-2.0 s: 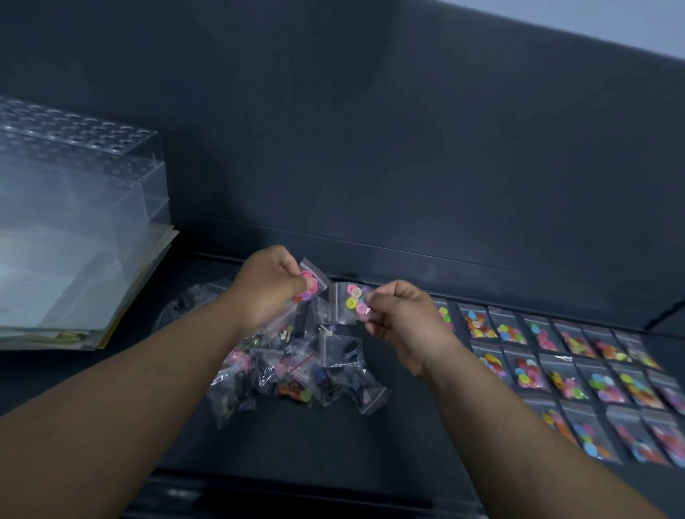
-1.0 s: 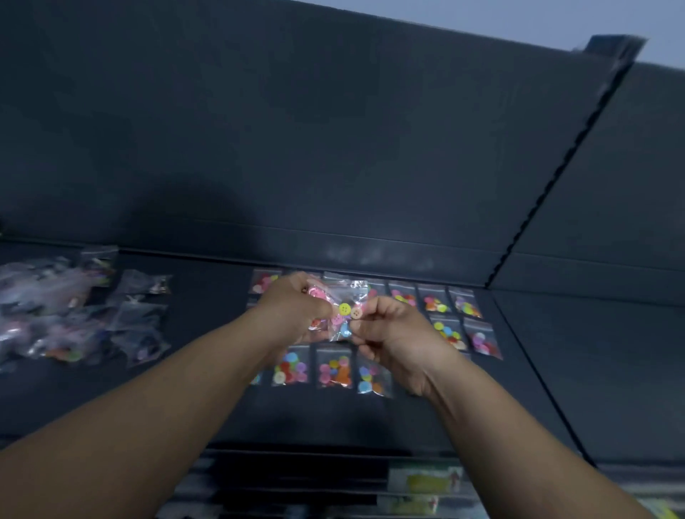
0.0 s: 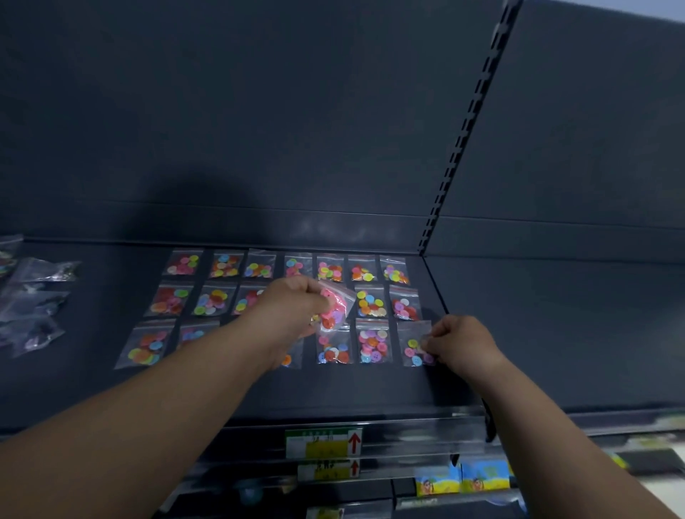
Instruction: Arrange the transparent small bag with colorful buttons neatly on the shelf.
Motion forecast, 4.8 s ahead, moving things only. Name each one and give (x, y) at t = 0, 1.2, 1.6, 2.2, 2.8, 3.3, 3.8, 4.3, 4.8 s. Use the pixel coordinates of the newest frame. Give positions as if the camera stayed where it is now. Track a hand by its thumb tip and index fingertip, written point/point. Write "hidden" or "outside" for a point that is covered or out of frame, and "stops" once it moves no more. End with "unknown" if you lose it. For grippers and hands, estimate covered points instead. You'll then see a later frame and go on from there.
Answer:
small clear bag of mostly pink buttons: (334, 306) (195, 301) (126, 294) (90, 344) (125, 395) stops
left hand: (331, 302)/(331, 299) (182, 325)/(173, 334) (57, 341)/(52, 353) (43, 378)/(39, 374) (65, 371)/(53, 374) (117, 375)/(148, 334) (140, 368)/(161, 329) (57, 321)/(61, 283) outside
right hand: (428, 348)/(428, 350) (198, 297)/(196, 304) (141, 280)/(132, 285) (107, 320)/(91, 326) (132, 375)/(131, 370) (181, 370)/(184, 349) (180, 360)/(170, 331) (97, 320)/(90, 288) outside

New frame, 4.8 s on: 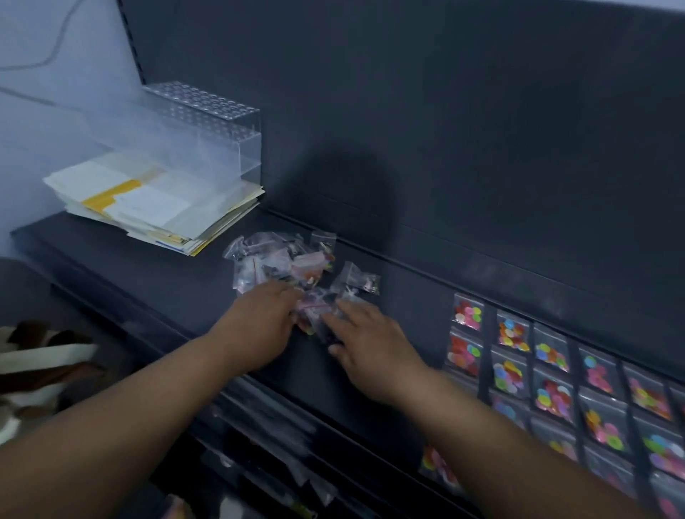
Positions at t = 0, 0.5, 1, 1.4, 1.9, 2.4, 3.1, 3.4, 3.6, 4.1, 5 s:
small clear bag of orange, pink and green buttons: (303, 323) (303, 323) (303, 323) (302, 323) (329, 332) (331, 314) (464, 350) (564, 438) (558, 486) (511, 501) (511, 507)
small clear bag of blue, red, white and pink buttons: hidden (305, 303) (305, 303) (312, 303) (316, 309) (331, 286) (423, 332) (486, 390) (492, 420) (466, 419) (527, 468)
left hand: (290, 316)/(302, 294) (308, 306)/(312, 274) (295, 291)/(304, 274) (310, 296)/(295, 290) (314, 302)/(310, 285) (327, 290)/(315, 284) (440, 312)/(434, 316) (496, 357)/(502, 364) (499, 384)/(512, 388) (461, 392)/(479, 384) (519, 424)/(540, 419)
right hand: (330, 342)/(323, 306) (321, 309)/(329, 284) (303, 320)/(308, 313) (295, 316)/(316, 311) (329, 316)/(354, 318) (339, 305)/(342, 316) (463, 342)/(464, 345) (560, 420)/(575, 433) (554, 467)/(569, 477) (519, 484)/(526, 487) (562, 452)/(560, 473)

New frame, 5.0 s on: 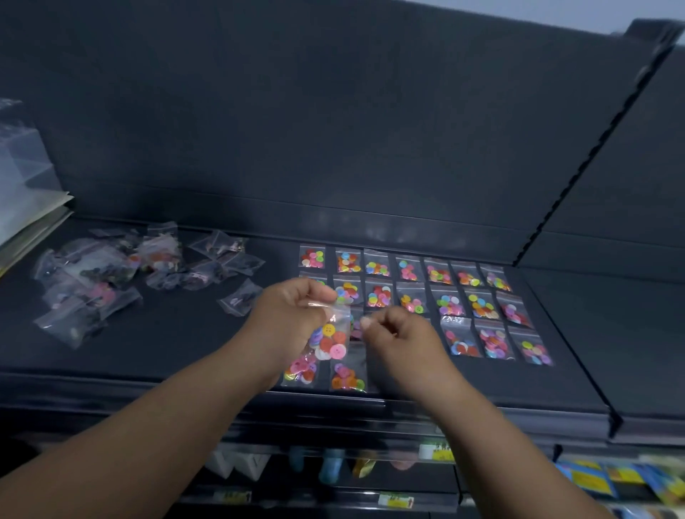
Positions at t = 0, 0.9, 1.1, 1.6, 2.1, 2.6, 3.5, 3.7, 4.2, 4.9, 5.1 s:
small clear bag of blue, red, white and pink buttons: (331, 334) (394, 373) (392, 373) (387, 377) stops
small clear bag of pink and pale blue buttons: (102, 292) (102, 292) (102, 292) (102, 292) (102, 292) (103, 291) (106, 289) (106, 263) (92, 244) stops
left hand: (329, 311)/(338, 301) (361, 372)/(362, 377) (362, 376)/(355, 384) (358, 369)/(361, 369) (301, 340)/(303, 318) (109, 289)/(111, 270) (82, 284)/(73, 267) (69, 253)/(75, 247) (93, 233)/(79, 237) stops
right hand: (360, 317)/(363, 333) (402, 362)/(408, 372) (402, 365)/(409, 372) (384, 375)/(388, 375) (333, 333)/(328, 330) (161, 287)/(158, 264) (112, 289)/(119, 286) (121, 276)/(116, 271) (154, 254)/(148, 241) (128, 261)/(136, 243) (140, 262)/(140, 256)

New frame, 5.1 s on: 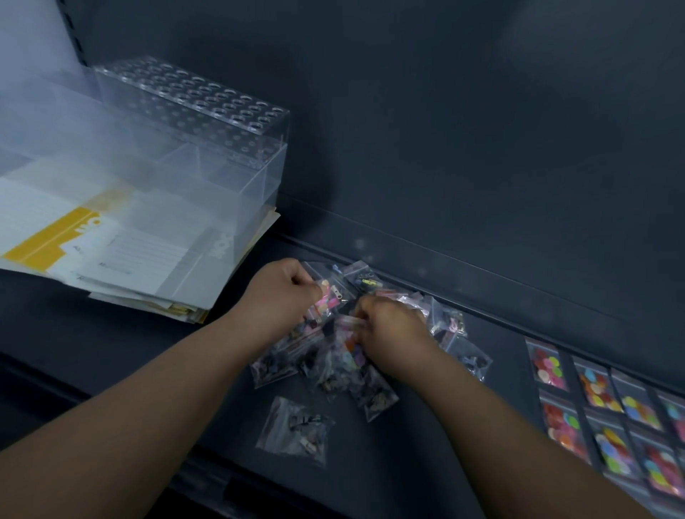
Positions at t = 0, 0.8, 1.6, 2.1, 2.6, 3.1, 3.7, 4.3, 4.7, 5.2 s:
small clear bag of pink and pale blue buttons: (325, 300) (426, 326) outside outside outside hidden hidden hidden hidden hidden
small clear bag of blue, orange and white buttons: (350, 334) (464, 335) outside outside outside outside outside outside outside outside
left hand: (321, 285)/(311, 292) (419, 334)/(425, 308) outside outside outside outside outside outside outside outside
right hand: (354, 327)/(355, 321) (464, 316)/(477, 321) outside outside outside outside outside outside outside outside

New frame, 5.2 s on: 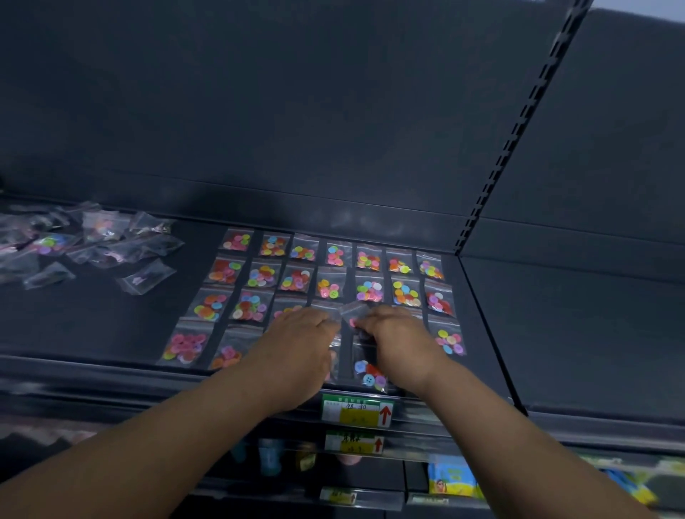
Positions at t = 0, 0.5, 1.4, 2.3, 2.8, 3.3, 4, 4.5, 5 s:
small clear bag of orange, red and white buttons: (104, 225) (104, 225) (104, 225) (104, 225) (104, 225) (88, 224) (88, 224) (111, 201) (212, 226)
small clear bag of blue, green and pink buttons: (50, 243) (50, 243) (50, 243) (60, 242) (65, 242) (54, 231) (36, 211) (82, 199) (192, 216)
left hand: (337, 340)/(346, 308) (328, 336)/(338, 307) (307, 316)/(308, 316) (43, 257)/(46, 224) (48, 233)/(61, 225) (50, 227)/(35, 224) (24, 211)/(23, 207) (68, 201)/(75, 192) (200, 238)/(196, 221)
right hand: (379, 343)/(350, 314) (381, 334)/(352, 308) (373, 317)/(355, 296) (80, 256)/(89, 236) (80, 234)/(88, 235) (101, 241)/(93, 235) (86, 225)/(81, 219) (98, 190)/(100, 185) (197, 228)/(205, 214)

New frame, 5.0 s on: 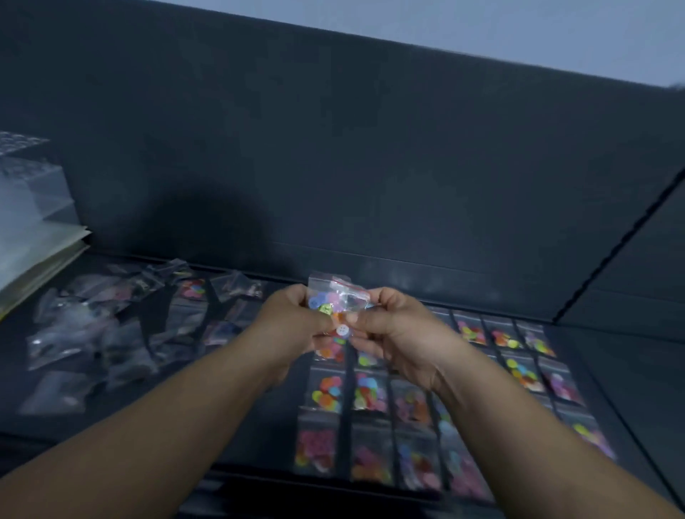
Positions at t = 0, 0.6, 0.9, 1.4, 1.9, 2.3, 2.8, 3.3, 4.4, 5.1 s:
small clear bag of orange, red and white buttons: (347, 310) (563, 404) (570, 463) (552, 475) (551, 479) (551, 479) (551, 479) (551, 479) (551, 479) hidden
small clear bag of blue, green and pink buttons: (323, 299) (558, 392) (571, 402) (574, 420) (630, 439) (684, 472) (639, 499) (657, 510) (638, 504) hidden
left hand: (338, 325)/(335, 307) (527, 384)/(523, 376) (532, 396)/(533, 386) (535, 413)/(537, 405) (590, 428)/(581, 413) (619, 451)/(620, 447) (589, 479)/(584, 479) (596, 473)/(583, 479) (557, 429)/(537, 400) (296, 351)/(286, 314)
right hand: (342, 319)/(350, 302) (582, 407)/(595, 415) (592, 458)/(604, 467) (582, 479)/(587, 476) (616, 425)/(632, 442) (651, 450)/(683, 473) (625, 486)/(638, 486) (628, 470)/(638, 479) (589, 418)/(563, 388) (323, 338)/(312, 305)

